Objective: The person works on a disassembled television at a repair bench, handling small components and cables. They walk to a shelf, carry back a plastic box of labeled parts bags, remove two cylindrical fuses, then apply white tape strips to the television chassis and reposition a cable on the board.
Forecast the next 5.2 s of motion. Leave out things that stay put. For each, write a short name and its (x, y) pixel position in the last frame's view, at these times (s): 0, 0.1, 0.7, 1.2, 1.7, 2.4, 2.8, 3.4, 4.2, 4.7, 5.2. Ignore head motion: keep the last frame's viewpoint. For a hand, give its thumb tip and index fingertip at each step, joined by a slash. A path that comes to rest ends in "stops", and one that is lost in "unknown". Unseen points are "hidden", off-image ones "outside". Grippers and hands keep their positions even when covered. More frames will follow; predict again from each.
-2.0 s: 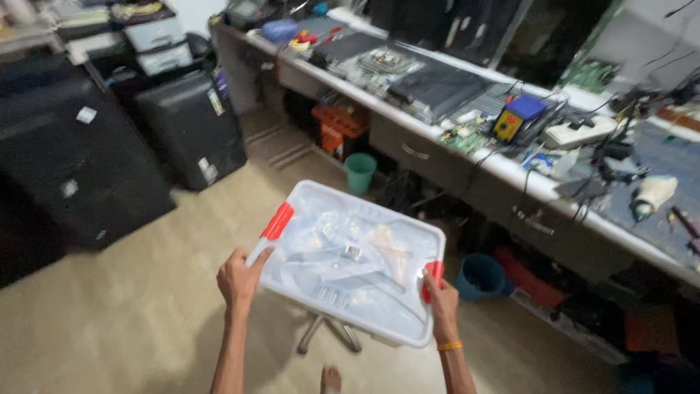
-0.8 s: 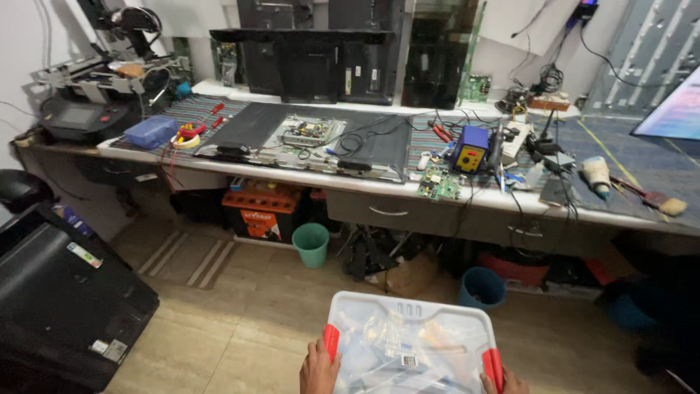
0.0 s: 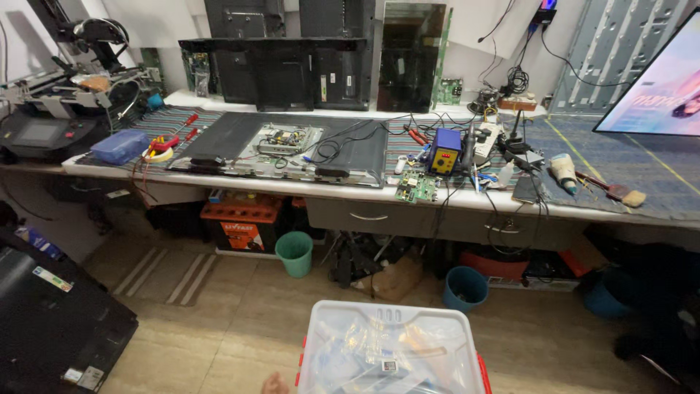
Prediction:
translucent plastic lid: (390, 357) (389, 357) (387, 347) outside outside outside outside stops
clear bag of orange flex cables: (421, 343) (421, 343) (421, 343) (421, 343) (420, 351) outside outside stops
clear bag of short black-and-white cables: hidden hidden hidden hidden hidden (436, 345) (433, 343) (336, 362) stops
silver bag labeled 50 pin LG: hidden hidden hidden hidden hidden hidden hidden hidden (393, 351) (390, 354) (420, 319)
left hand: (294, 356)/(278, 351) (309, 355)/(292, 348) (273, 365)/(278, 360) outside outside outside outside outside outside outside outside
right hand: (478, 359)/(488, 352) (480, 357)/(490, 350) outside/(490, 393) outside (425, 370)/(434, 346) outside (424, 364)/(423, 355) (388, 390)/(390, 361) (372, 379)/(377, 358) (408, 365)/(414, 357) (443, 332)/(442, 325)

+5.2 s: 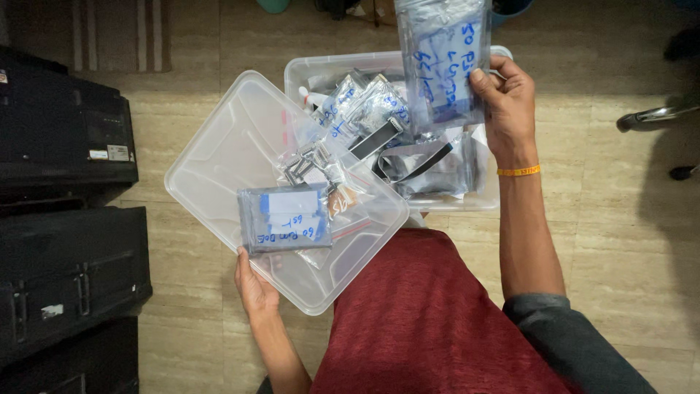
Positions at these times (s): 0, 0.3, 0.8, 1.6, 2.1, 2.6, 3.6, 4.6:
translucent plastic lid: (284, 193) (255, 203) (182, 238) (361, 144) (369, 141) stops
silver bag labeled 50 pin LG: (443, 60) (465, 65) (524, 79) (550, 77) (411, 180) (388, 201) (311, 213) (280, 182)
left hand: (240, 249)/(252, 240) (220, 253)/(214, 230) (118, 291)/(98, 264) (320, 193)/(307, 179) (363, 186)/(369, 184) (385, 190)/(387, 190) (285, 172)/(341, 165) (269, 147)/(296, 132)
right hand: (474, 74)/(475, 64) (487, 78)/(490, 71) (534, 102)/(540, 95) (557, 107)/(568, 100) (423, 150)/(414, 145) (387, 209)/(391, 176) (338, 228)/(331, 231) (335, 217)/(328, 211)

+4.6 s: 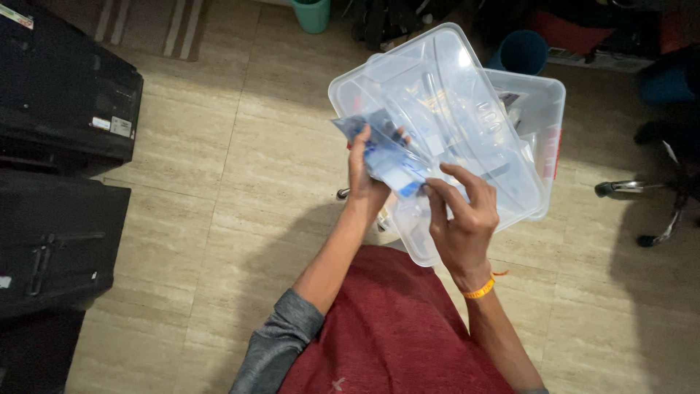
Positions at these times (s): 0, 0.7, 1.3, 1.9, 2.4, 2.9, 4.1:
silver bag labeled 50 pin LG: (383, 151) (378, 141) (401, 131) (412, 134) (409, 143) (410, 146) (393, 153)
left hand: (365, 123)/(388, 116) (373, 134)/(393, 126) (387, 147)/(371, 120) (410, 153)/(402, 130) (401, 156)/(399, 140) (401, 158)/(402, 144) (382, 158)/(380, 147)
right hand: (430, 191)/(431, 182) (423, 199)/(416, 181) (426, 196)/(426, 185) (438, 194)/(434, 198) (440, 192)/(433, 196) (432, 203)/(428, 200) (454, 204)/(441, 203)

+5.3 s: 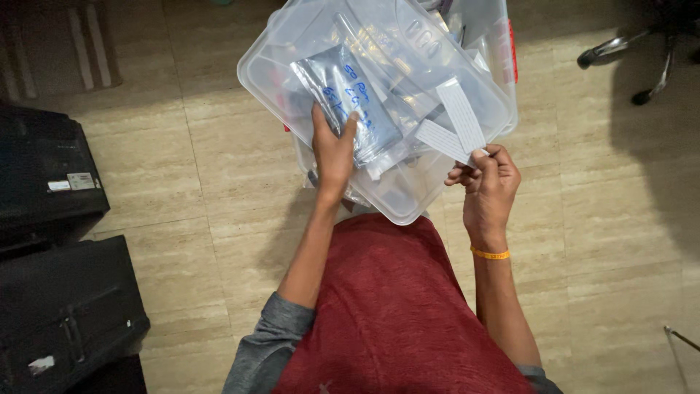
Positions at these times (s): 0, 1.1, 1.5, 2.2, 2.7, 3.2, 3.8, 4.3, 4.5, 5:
silver bag labeled 50 pin LG: (348, 107) (367, 95) (367, 95) (367, 95) (367, 95) (367, 95) (367, 95) (367, 95) (367, 95) hidden
white ribbon cable with blue ends: (442, 141) (330, 130) (200, 124) (61, 20) outside outside hidden hidden hidden hidden
white ribbon cable with blue ends: (462, 116) (398, 95) (197, 101) outside outside outside outside stops
left hand: (354, 111)/(322, 93) (334, 137)/(334, 133) (197, 125)/(200, 109) (60, 16)/(82, 23) outside outside outside outside outside outside
right hand: (479, 153)/(475, 152) (429, 116)/(419, 119) (248, 134)/(238, 107) (124, 12)/(131, 29) outside outside outside outside outside outside

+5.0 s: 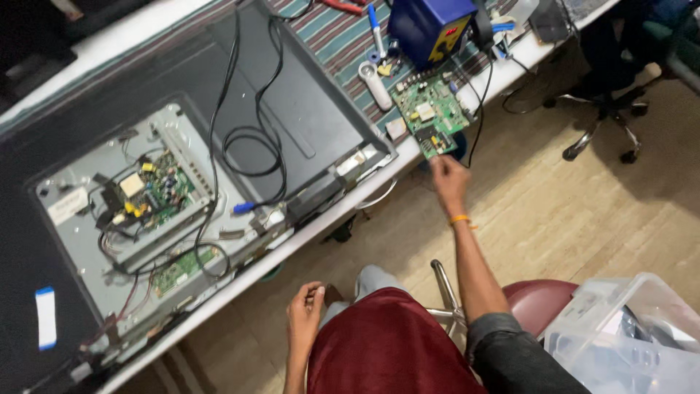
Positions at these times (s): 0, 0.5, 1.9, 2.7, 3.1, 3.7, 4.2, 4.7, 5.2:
white toothbrush: hidden (498, 27) (489, 10) (283, 234) (258, 237) (260, 237) (248, 281) (220, 290) (220, 292)
black TV power cord: (208, 258) (208, 258) (208, 258) (208, 258) (178, 250) (179, 249) (187, 245) stops
left hand: (320, 289)/(319, 284) (390, 202)/(387, 199) (417, 146)/(412, 147) (222, 265)/(214, 261) (161, 258)/(152, 256) (163, 258)/(157, 256) (169, 256)/(163, 252) stops
right hand: (434, 159)/(436, 161) (498, 22)/(496, 24) outside (295, 240)/(290, 231) (264, 237)/(256, 235) (266, 238)/(259, 237) (259, 275)/(248, 270) (233, 301)/(225, 293) (236, 300)/(228, 291)

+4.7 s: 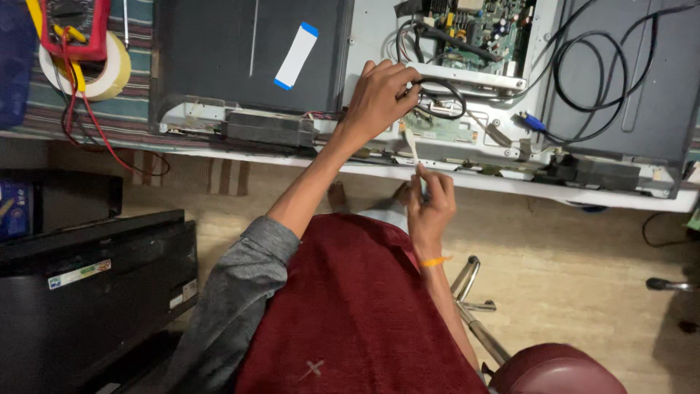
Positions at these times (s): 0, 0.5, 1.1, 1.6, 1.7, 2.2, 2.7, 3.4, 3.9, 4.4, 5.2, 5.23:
white toothbrush: (417, 160) (412, 160) (437, 187) (449, 171) (436, 167) (435, 171) (431, 178) (478, 190) (466, 188) stops
right hand: (418, 178)/(421, 167) (416, 178)/(421, 166) (438, 198)/(440, 188) (441, 173)/(442, 167) (442, 173)/(441, 167) (437, 177)/(439, 173) (431, 183)/(433, 176) (475, 200)/(481, 191) (462, 198)/(468, 192) stops

